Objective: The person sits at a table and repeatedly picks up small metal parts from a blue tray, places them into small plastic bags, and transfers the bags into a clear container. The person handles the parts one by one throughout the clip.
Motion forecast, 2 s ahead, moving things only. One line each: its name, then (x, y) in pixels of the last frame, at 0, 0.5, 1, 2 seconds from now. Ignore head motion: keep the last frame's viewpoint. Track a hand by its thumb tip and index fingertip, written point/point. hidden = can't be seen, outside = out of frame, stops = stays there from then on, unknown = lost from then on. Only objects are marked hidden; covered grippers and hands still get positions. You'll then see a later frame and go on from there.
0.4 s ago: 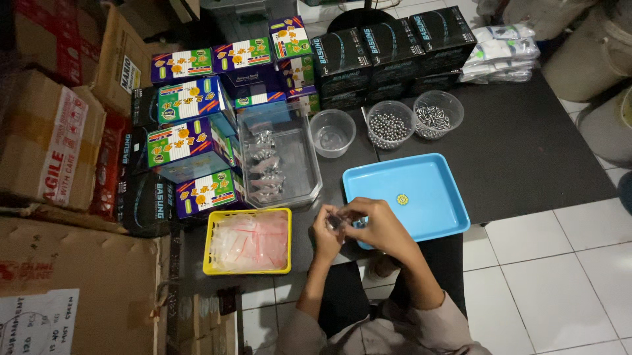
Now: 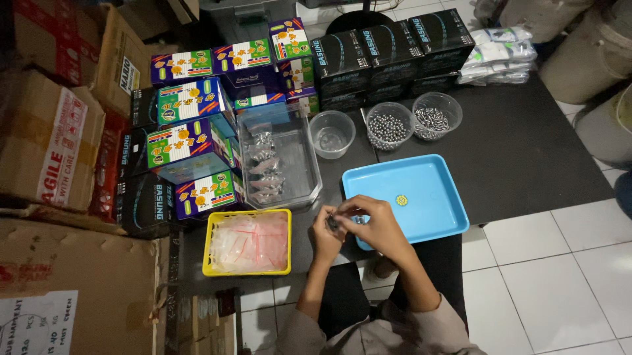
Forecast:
right hand: (337, 221)/(336, 211) (375, 243)/(380, 231) (376, 238)/(375, 232) (374, 234)/(368, 223)

